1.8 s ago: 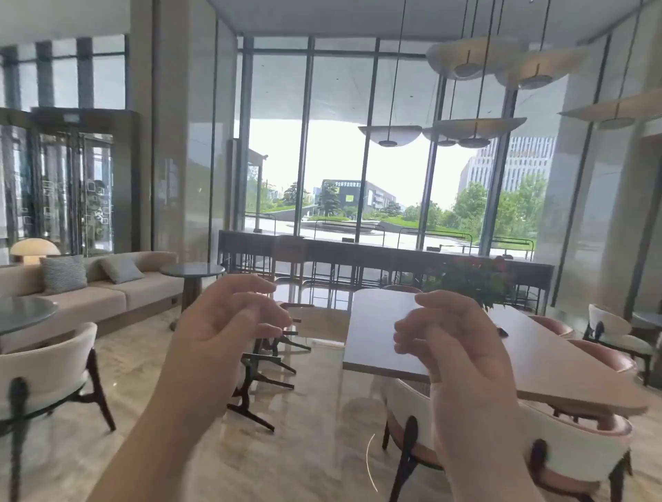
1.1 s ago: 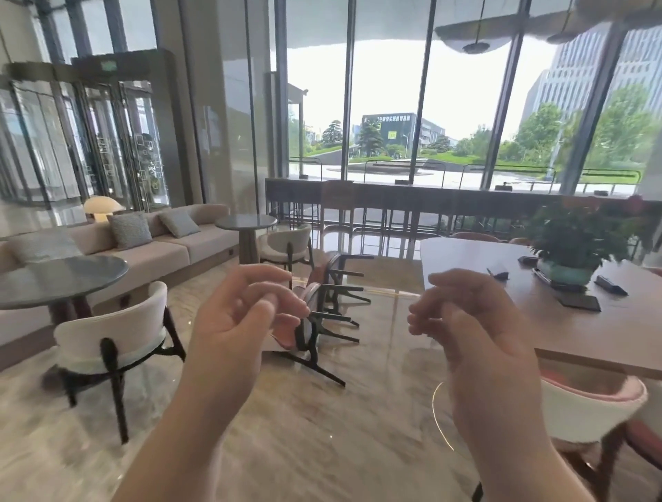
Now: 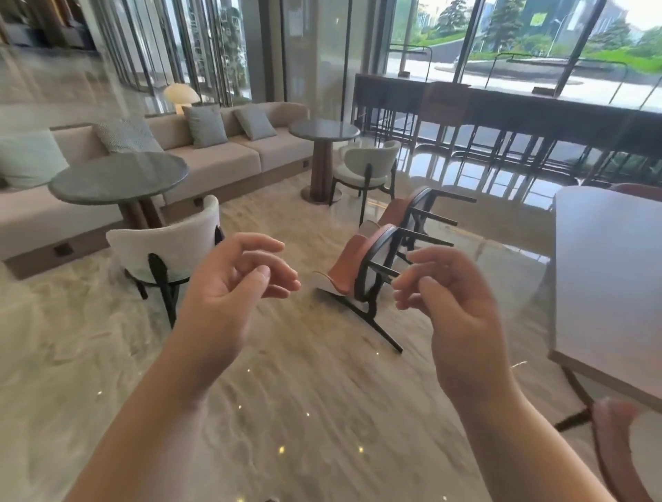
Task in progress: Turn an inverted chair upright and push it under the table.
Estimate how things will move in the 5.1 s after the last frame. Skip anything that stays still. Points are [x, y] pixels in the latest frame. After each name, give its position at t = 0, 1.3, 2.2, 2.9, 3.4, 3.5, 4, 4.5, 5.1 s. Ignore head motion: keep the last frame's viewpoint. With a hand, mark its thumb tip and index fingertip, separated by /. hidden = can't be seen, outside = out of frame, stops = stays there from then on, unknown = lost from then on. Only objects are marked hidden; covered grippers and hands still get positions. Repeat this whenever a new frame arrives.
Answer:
left hand: [257, 267]/[281, 247] [257, 149]/[264, 146] [254, 129]/[259, 126] [289, 116]/[293, 116] [318, 120]/[322, 120] [323, 126]/[326, 124] [334, 158]/[334, 154] [339, 209]/[339, 208] [327, 262]/[326, 264]
right hand: [419, 288]/[408, 266] [314, 155]/[307, 143] [295, 129]/[293, 124] [318, 130]/[315, 122] [326, 128]/[327, 123] [325, 131]/[327, 126] [316, 173]/[322, 168] [319, 222]/[324, 218] [310, 275]/[312, 277]

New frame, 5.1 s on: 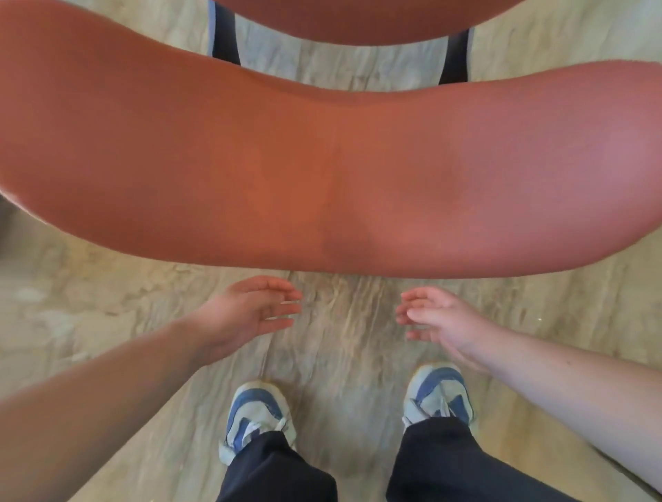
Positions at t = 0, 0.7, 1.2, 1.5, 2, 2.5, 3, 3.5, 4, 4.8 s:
salmon-red padded chair with black legs: [336, 114] [348, 138] [342, 130] [339, 126] [341, 107] outside hidden hidden hidden hidden
left hand: [283, 298]/[291, 293] [262, 264]/[266, 250] [260, 257]/[261, 246] [260, 257]/[262, 249] [246, 245]/[242, 236] outside/[116, 17] unknown
right hand: [407, 316]/[400, 301] [411, 282]/[406, 275] [411, 264]/[411, 251] [411, 263]/[415, 253] [435, 250]/[439, 244] outside/[606, 66] unknown

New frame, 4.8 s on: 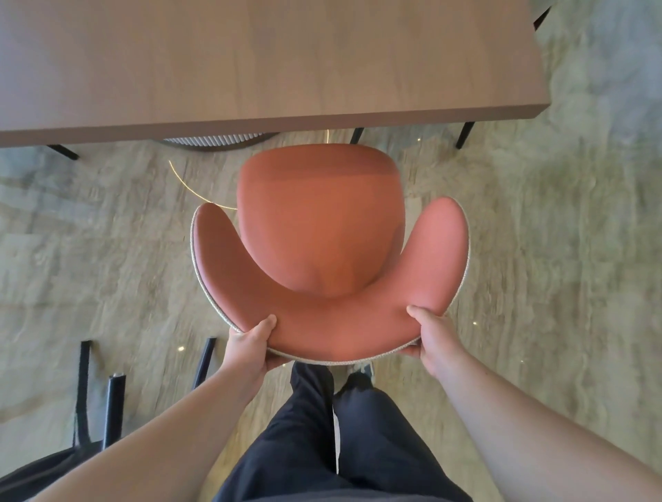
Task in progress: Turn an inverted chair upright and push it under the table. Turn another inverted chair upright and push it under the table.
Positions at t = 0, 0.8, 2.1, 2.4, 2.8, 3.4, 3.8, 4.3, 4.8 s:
salmon-red padded chair with black legs: [327, 259] [327, 252] [323, 242] stops
left hand: [275, 321]/[263, 318] [277, 327]/[249, 282] [243, 295]/[210, 260] [194, 339]/[212, 323] outside unknown
right hand: [406, 309]/[405, 307] [402, 322]/[420, 284] [428, 286]/[449, 258] [439, 319]/[426, 290] [496, 501]/outside unknown

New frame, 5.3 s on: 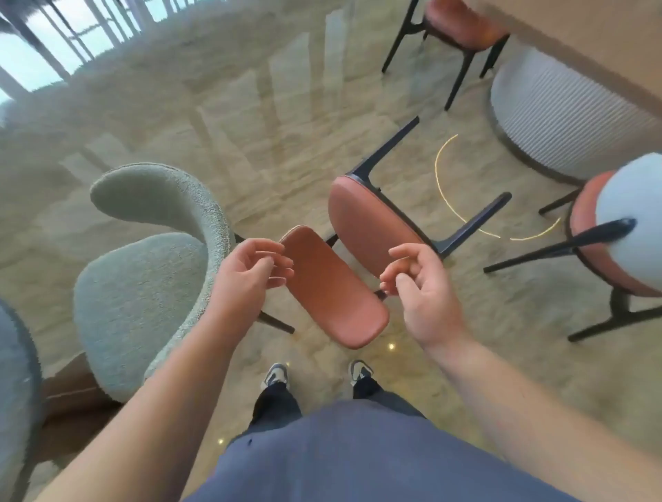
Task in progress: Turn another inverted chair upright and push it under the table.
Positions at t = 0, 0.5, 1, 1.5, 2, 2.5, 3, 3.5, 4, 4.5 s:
salmon-red padded chair with black legs: [367, 243] [367, 243] [367, 243] [367, 243] [340, 286] [341, 286] [343, 285] [361, 266] [393, 226] [435, 184]
left hand: [262, 265]/[280, 255] [283, 276]/[300, 269] [300, 307]/[306, 306] [295, 300]/[297, 301] [298, 299]/[300, 293] [298, 293]/[299, 289] [297, 296]/[298, 289] [312, 268]/[308, 270] [330, 236]/[323, 235] [358, 198]/[351, 197]
right hand: [402, 277]/[391, 256] [359, 322]/[352, 302] [331, 336]/[329, 326] [313, 325]/[313, 327] [321, 323]/[322, 324] [324, 322]/[327, 324] [327, 321]/[328, 324] [340, 306]/[340, 312] [370, 274]/[369, 283] [401, 237]/[402, 246]

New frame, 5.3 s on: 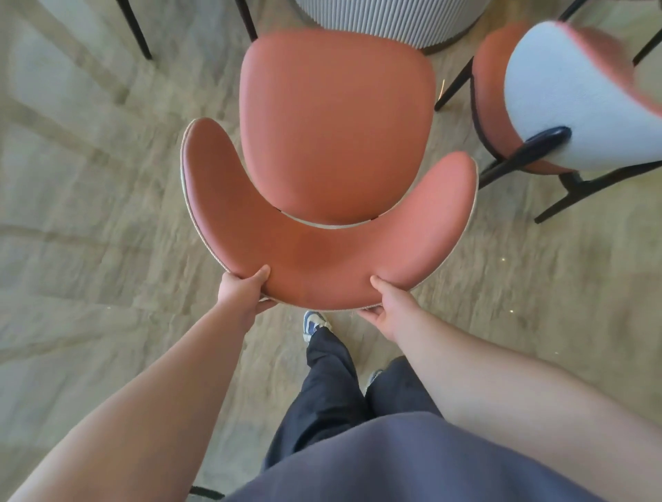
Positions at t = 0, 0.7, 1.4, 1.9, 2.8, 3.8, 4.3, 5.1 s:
salmon-red padded chair with black legs: [333, 176] [341, 109] [338, 93] [339, 91] [338, 84] stops
left hand: [268, 269]/[256, 272] [277, 174]/[266, 183] [281, 144]/[272, 153] [282, 134]/[274, 143] [285, 108]/[277, 125] [316, 150]/[323, 112] [301, 140]/[320, 96] [265, 70]/[236, 38]
right hand: [364, 279]/[371, 279] [376, 185]/[379, 187] [379, 153]/[385, 154] [379, 142]/[385, 147] [382, 112]/[386, 127] [370, 156]/[360, 108] [375, 142]/[364, 100] [410, 95]/[443, 67]

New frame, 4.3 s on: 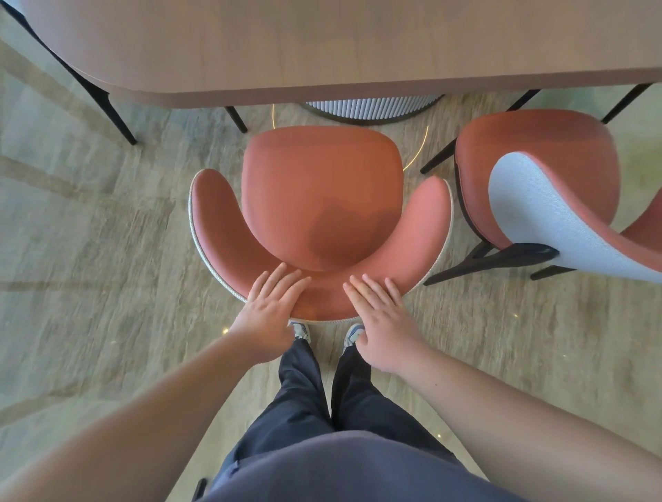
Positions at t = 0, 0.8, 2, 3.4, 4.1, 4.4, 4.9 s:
salmon-red padded chair with black legs: [323, 228] [323, 228] [323, 228] [322, 221] [318, 193] [317, 179] [315, 177]
left hand: [289, 320]/[305, 273] [247, 244]/[216, 213] [202, 244]/[178, 231] [216, 200]/[208, 200] [212, 156]/[205, 158] [212, 142]/[205, 145] [213, 135]/[205, 140]
right hand: [362, 324]/[348, 279] [394, 256]/[425, 223] [436, 260]/[454, 233] [426, 205]/[439, 204] [421, 143]/[439, 143] [418, 126]/[432, 129] [415, 120]/[442, 119]

